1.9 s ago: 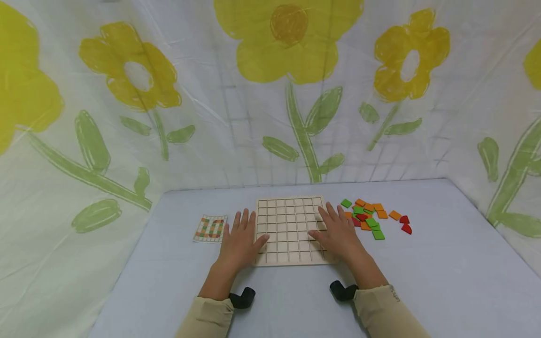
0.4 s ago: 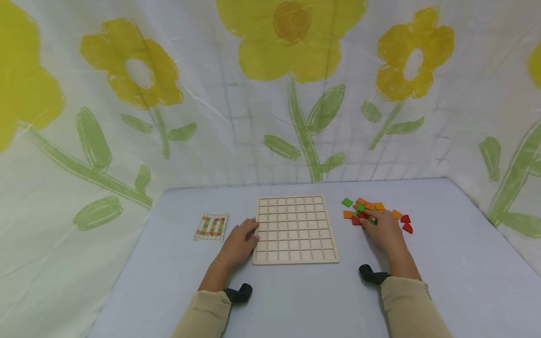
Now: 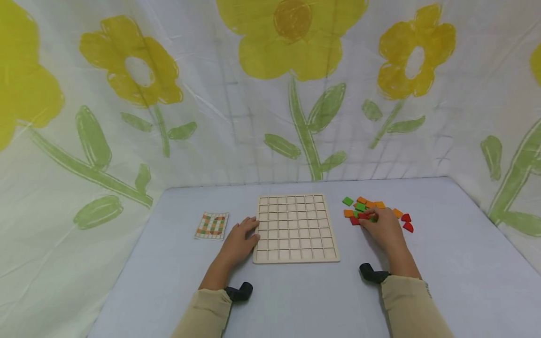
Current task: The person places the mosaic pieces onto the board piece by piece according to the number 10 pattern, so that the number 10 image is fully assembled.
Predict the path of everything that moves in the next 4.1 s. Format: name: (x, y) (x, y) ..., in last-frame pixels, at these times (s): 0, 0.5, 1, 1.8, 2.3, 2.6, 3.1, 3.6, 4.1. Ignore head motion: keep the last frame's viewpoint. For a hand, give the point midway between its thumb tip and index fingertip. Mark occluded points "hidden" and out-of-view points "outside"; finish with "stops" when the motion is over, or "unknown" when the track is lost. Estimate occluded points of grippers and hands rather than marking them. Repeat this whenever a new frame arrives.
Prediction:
red quarter-circle tile: (363, 216) (352, 214) (314, 204) (308, 207) stops
orange square tile: (349, 213) (349, 213) (349, 213) (349, 213) (349, 213) (349, 213) (346, 215) (341, 216) (336, 213)
right hand: (358, 218) (346, 215) (311, 205) (305, 206) (333, 193) (356, 195) (343, 217) (338, 217) (331, 214)

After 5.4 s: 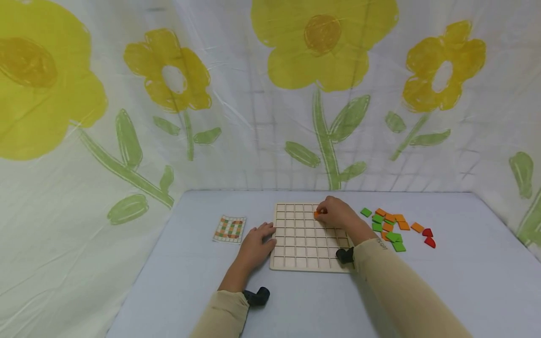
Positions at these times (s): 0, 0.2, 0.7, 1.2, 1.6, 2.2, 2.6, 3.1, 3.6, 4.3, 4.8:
red quarter-circle tile: (369, 234) (369, 234) (369, 234) (365, 234) (357, 231) (355, 229) (354, 229) (355, 224) (316, 215) (307, 216) (309, 214)
right hand: (313, 216) (316, 214) (367, 210) (359, 238) (353, 234) (352, 232) (352, 232) (352, 228) (313, 218) (305, 217) (306, 216)

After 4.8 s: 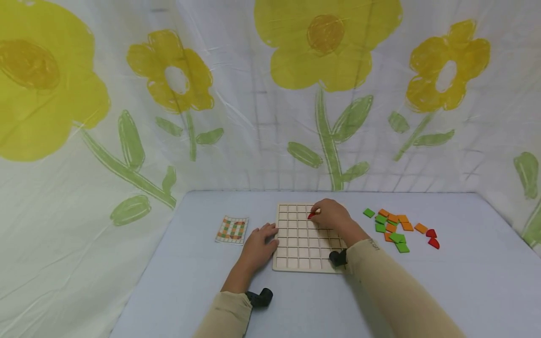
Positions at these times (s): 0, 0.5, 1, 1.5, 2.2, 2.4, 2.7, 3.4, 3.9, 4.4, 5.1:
green square tile: (369, 213) (368, 213) (368, 212) (364, 213) (332, 222) stops
orange square tile: (393, 218) (393, 218) (393, 218) (393, 218) (393, 218) (393, 218) (393, 218) (393, 218) (395, 217) (393, 218) (363, 213)
right hand: (308, 216) (333, 208) (367, 213) (363, 215) (330, 223) (330, 223) (331, 223) (347, 213) (391, 215) (391, 219) (362, 216)

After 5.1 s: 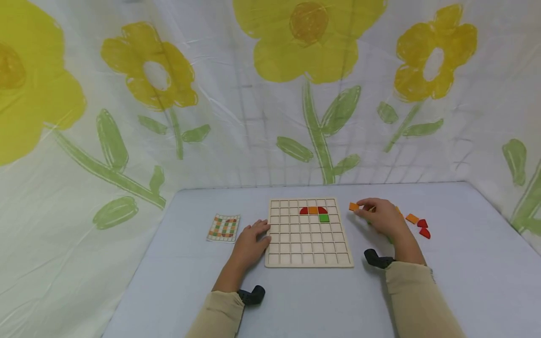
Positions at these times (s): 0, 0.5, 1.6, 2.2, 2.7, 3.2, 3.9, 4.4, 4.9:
orange square tile: (354, 207) (329, 224) stops
green square tile: (375, 215) (375, 215) (375, 215) (374, 214) (373, 214) (372, 213) (331, 234) stops
right hand: (353, 209) (327, 225) (324, 228) (356, 211) (373, 215) (370, 215) (330, 237) (327, 238) (331, 233)

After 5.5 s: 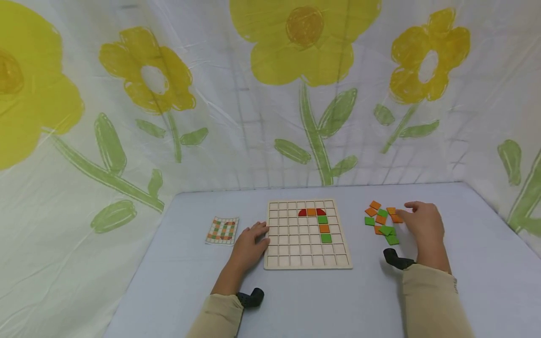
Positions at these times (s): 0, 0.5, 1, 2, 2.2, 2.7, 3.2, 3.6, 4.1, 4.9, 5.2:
red quarter-circle tile: hidden hidden (395, 216) (367, 215) (351, 222) (335, 240) (326, 247) stops
orange square tile: (406, 217) (403, 216) (386, 218) hidden hidden (383, 219) stops
right hand: (397, 210) (403, 219) (390, 218) (363, 216) (347, 224) (331, 238) (323, 242) (323, 244) (323, 244) (321, 248) (331, 232)

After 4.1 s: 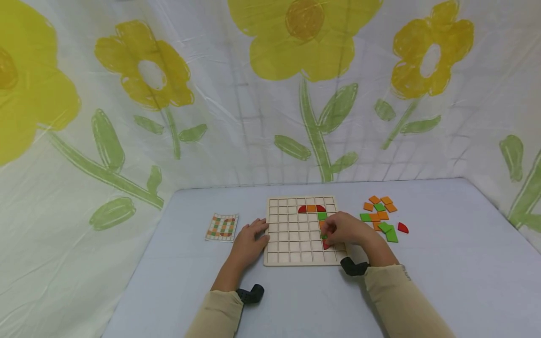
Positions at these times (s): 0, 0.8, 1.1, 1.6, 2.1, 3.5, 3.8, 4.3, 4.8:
orange square tile: (369, 207) (369, 207) (369, 207) (369, 207) (367, 206) (350, 216) (348, 216) (320, 235) (316, 242)
right hand: (323, 241) (321, 245) (331, 229) (366, 214) (364, 210) (347, 217) (345, 217) (318, 237) (314, 246)

